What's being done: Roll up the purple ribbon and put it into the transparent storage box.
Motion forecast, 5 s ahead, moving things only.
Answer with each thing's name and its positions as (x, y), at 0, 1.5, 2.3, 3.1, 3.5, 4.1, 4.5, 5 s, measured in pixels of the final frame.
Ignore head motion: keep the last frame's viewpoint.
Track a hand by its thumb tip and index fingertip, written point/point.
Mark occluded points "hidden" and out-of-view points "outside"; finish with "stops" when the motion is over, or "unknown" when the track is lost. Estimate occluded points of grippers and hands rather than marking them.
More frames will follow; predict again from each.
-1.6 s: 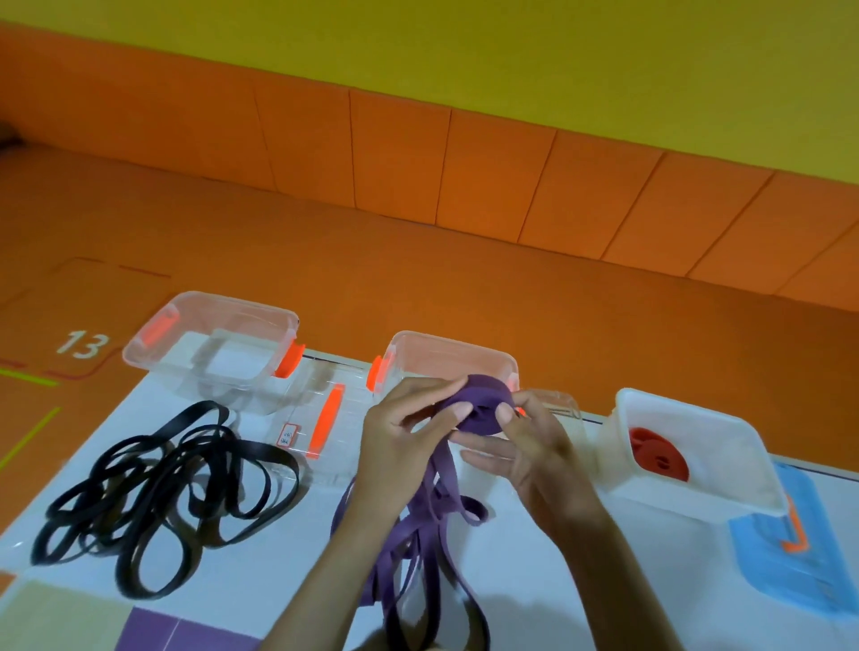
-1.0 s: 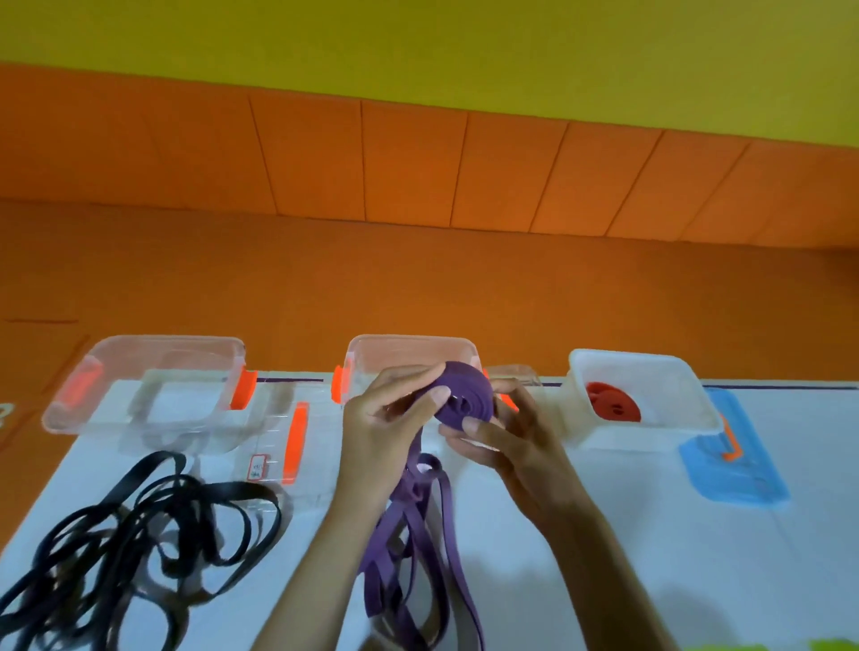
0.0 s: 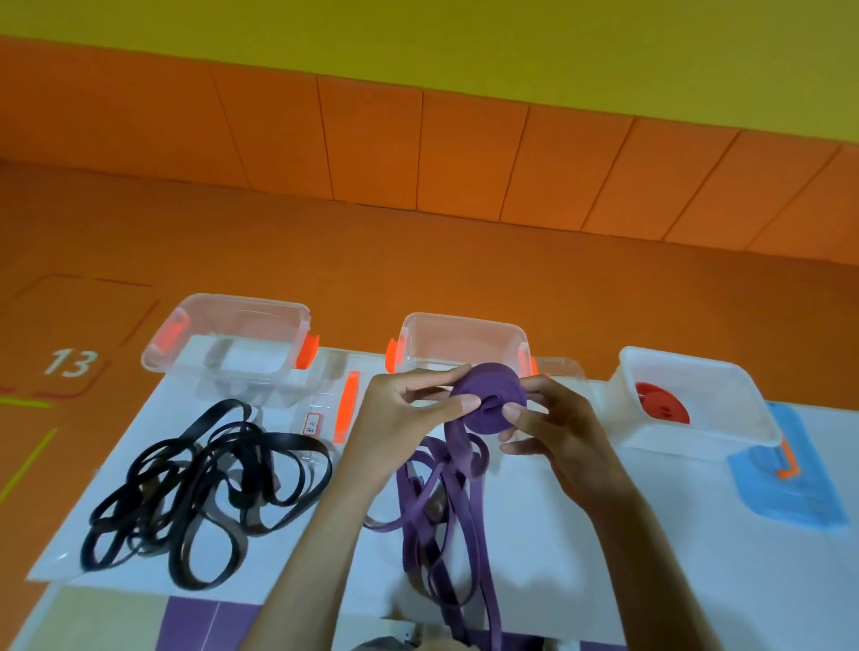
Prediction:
purple ribbon: (489, 397) (497, 345) (531, 245) (479, 347) (477, 368) (486, 363) (483, 379) (472, 385)
left hand: (474, 397)/(468, 365) (489, 334)/(477, 299) (507, 238)/(504, 190) (470, 331)/(468, 306) (471, 359)/(462, 335) (460, 369)/(463, 334) (459, 369)/(460, 345) (457, 377)/(454, 350)
right hand: (505, 405)/(501, 396) (519, 359)/(514, 343) (542, 271)/(533, 254) (490, 362)/(492, 351) (486, 369)/(492, 351) (499, 369)/(508, 363) (484, 393)/(487, 373) (474, 390)/(478, 361)

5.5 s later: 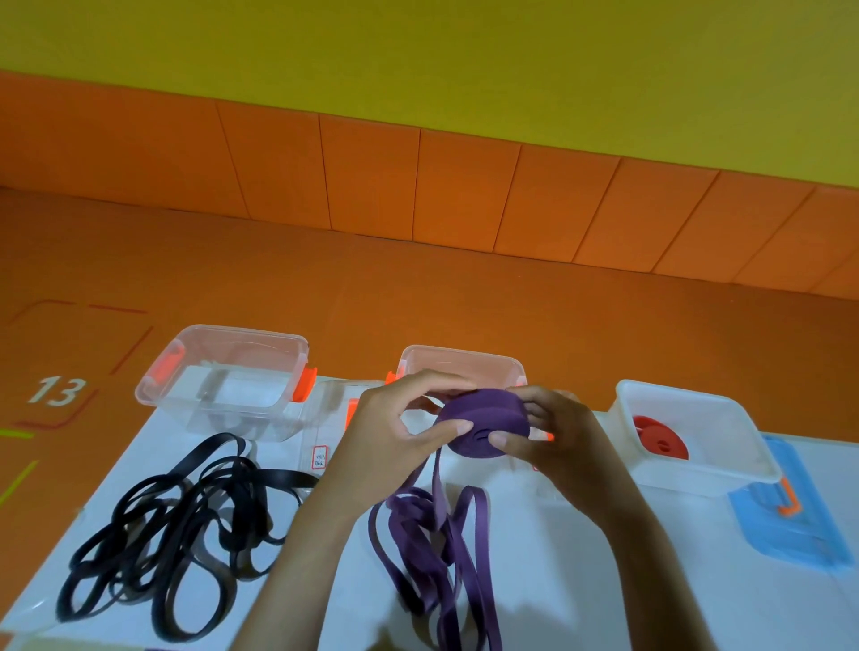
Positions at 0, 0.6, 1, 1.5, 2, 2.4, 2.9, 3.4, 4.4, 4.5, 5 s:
purple ribbon: (483, 421) (489, 405) (474, 424) (481, 430) (474, 430) (473, 434) (475, 430) (469, 437) (467, 430) (471, 424) (475, 414)
left hand: (465, 416)/(472, 380) (468, 405)/(458, 368) (456, 414)/(448, 373) (472, 423)/(463, 394) (466, 426)/(459, 393) (456, 422)/(456, 398) (454, 414)/(458, 387) (453, 424)/(449, 400) (440, 410)/(430, 396) (434, 402)/(434, 390) (420, 406)/(423, 388)
right hand: (490, 436)/(495, 409) (504, 406)/(504, 387) (482, 440)/(487, 406) (481, 447)/(491, 413) (485, 442)/(499, 415) (482, 456)/(499, 424) (486, 442)/(496, 421) (482, 450)/(487, 423) (477, 433)/(481, 406) (482, 425)/(488, 411) (487, 419)/(490, 398)

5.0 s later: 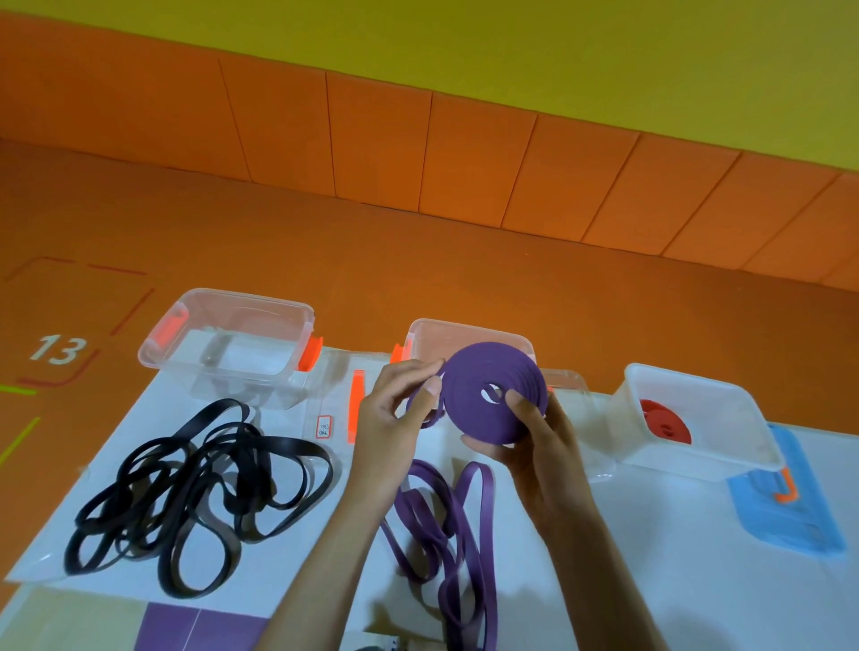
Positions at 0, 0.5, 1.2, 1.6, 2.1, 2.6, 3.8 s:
purple ribbon: (493, 392) (474, 404) (475, 362) (470, 373) (460, 387) (465, 375) (459, 386)
left hand: (434, 381)/(439, 362) (444, 418)/(424, 400) (458, 357)/(441, 343) (459, 366)/(446, 358) (452, 382)/(439, 376) (449, 379)/(442, 369) (376, 522)/(386, 520)
right hand: (504, 398)/(507, 376) (472, 423)/(484, 409) (496, 371)/(502, 363) (485, 381)/(493, 385) (464, 397)/(476, 403) (477, 366)/(478, 360) (489, 575)/(493, 559)

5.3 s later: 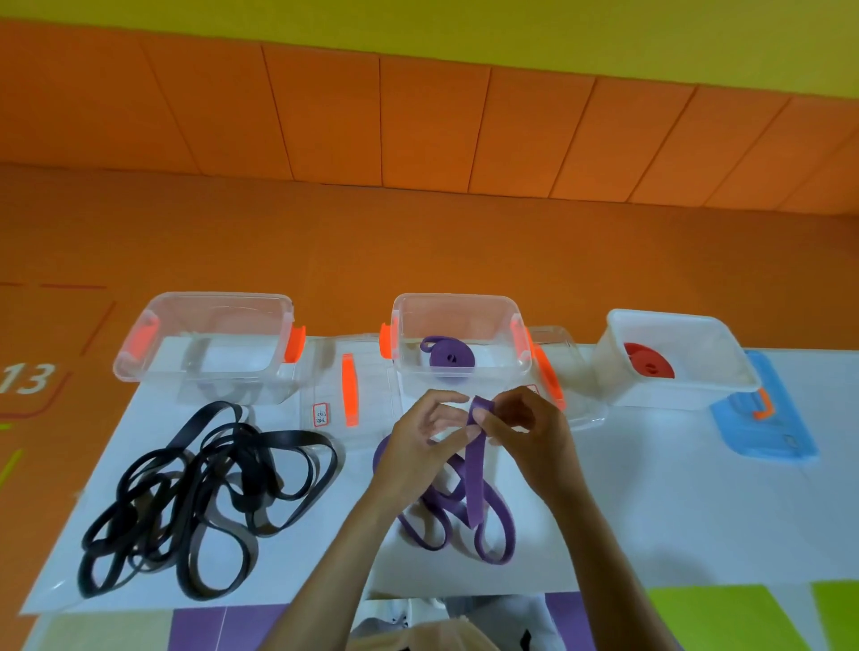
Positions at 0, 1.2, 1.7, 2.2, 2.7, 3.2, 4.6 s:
purple ribbon: (470, 477) (457, 486) (454, 491) (498, 447) (503, 414) (508, 403) (509, 409)
left hand: (472, 420)/(463, 403) (409, 434)/(408, 430) (439, 471)/(436, 452) (531, 448)/(525, 421) (528, 414)/(520, 397) (551, 400)/(540, 401) (537, 410)/(541, 383)
right hand: (479, 411)/(493, 411) (542, 442)/(546, 445) (555, 429)/(551, 432) (529, 426)/(530, 430) (540, 396)/(533, 395) (543, 396)/(526, 402) (542, 412)/(543, 390)

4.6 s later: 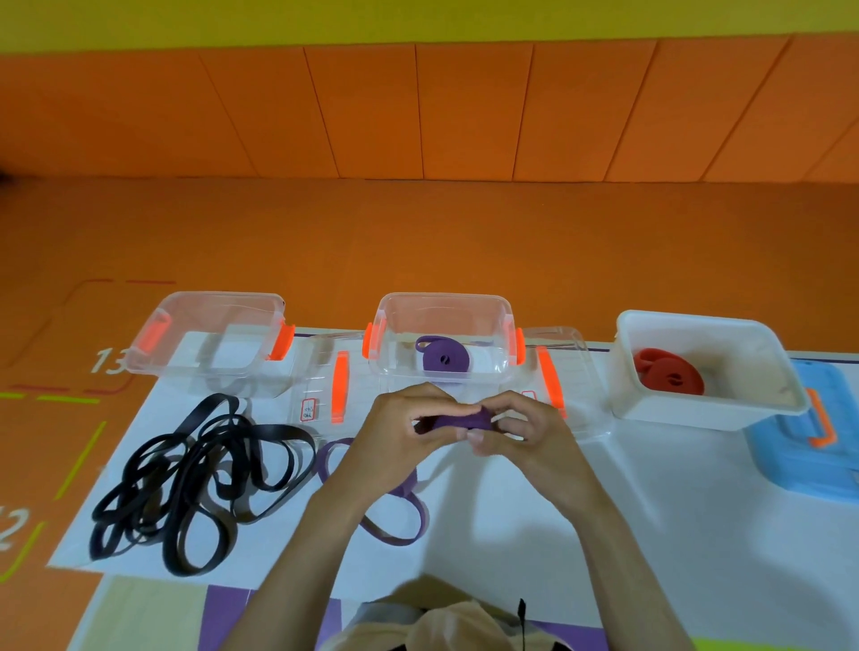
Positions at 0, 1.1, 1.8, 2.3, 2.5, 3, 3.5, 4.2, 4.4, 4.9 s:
purple ribbon: (463, 421) (485, 432) (458, 418) (465, 413) (481, 407) (485, 398) (485, 413) (496, 423) (488, 414) (460, 410)
left hand: (465, 429)/(473, 399) (470, 437)/(470, 420) (463, 415)/(458, 397) (473, 405)/(465, 395) (475, 403)/(476, 391) (484, 400)/(474, 376) (480, 405)/(481, 398) (488, 428)/(481, 403) (472, 419)/(478, 392) (447, 409)/(448, 374)
right hand: (468, 432)/(474, 408) (492, 439)/(494, 429) (455, 440)/(459, 418) (464, 428)/(469, 398) (477, 422)/(479, 403) (485, 412)/(485, 392) (491, 410)/(487, 392) (506, 423)/(511, 409) (499, 428)/(504, 410) (457, 430)/(474, 415)

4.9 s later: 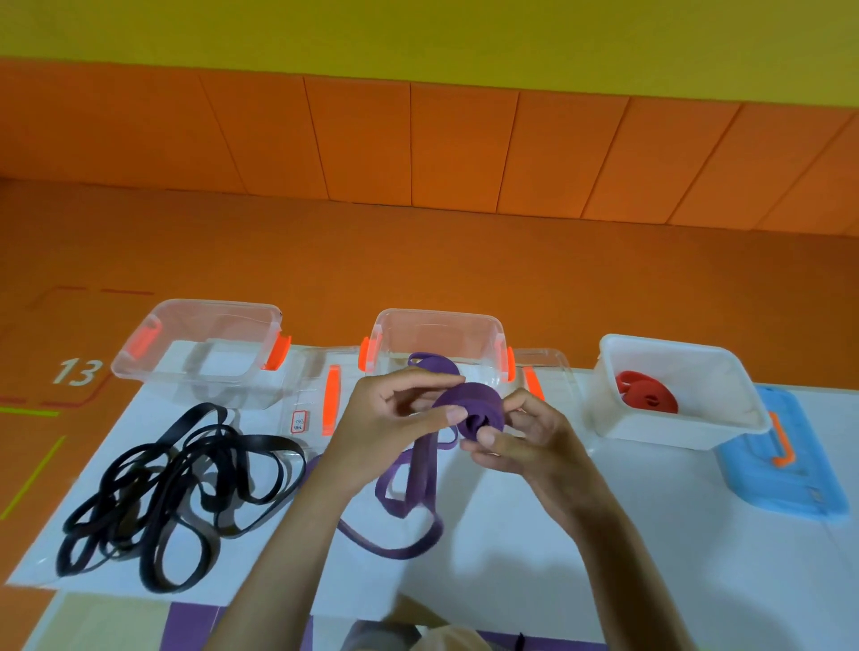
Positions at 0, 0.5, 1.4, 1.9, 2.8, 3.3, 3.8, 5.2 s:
purple ribbon: (472, 411) (455, 408) (466, 408) (492, 393) (483, 376) (491, 388) (482, 406) (515, 419)
left hand: (461, 409)/(462, 377) (446, 412)/(445, 379) (450, 415)/(450, 381) (483, 399)/(483, 361) (477, 380)/(476, 351) (484, 393)/(488, 362) (471, 411)/(474, 378) (492, 415)/(488, 391)
right hand: (470, 429)/(483, 417) (469, 407)/(458, 410) (478, 412)/(487, 404) (498, 396)/(499, 393) (492, 386)/(492, 372) (502, 394)/(503, 396) (501, 417)/(508, 406) (529, 434)/(521, 415)

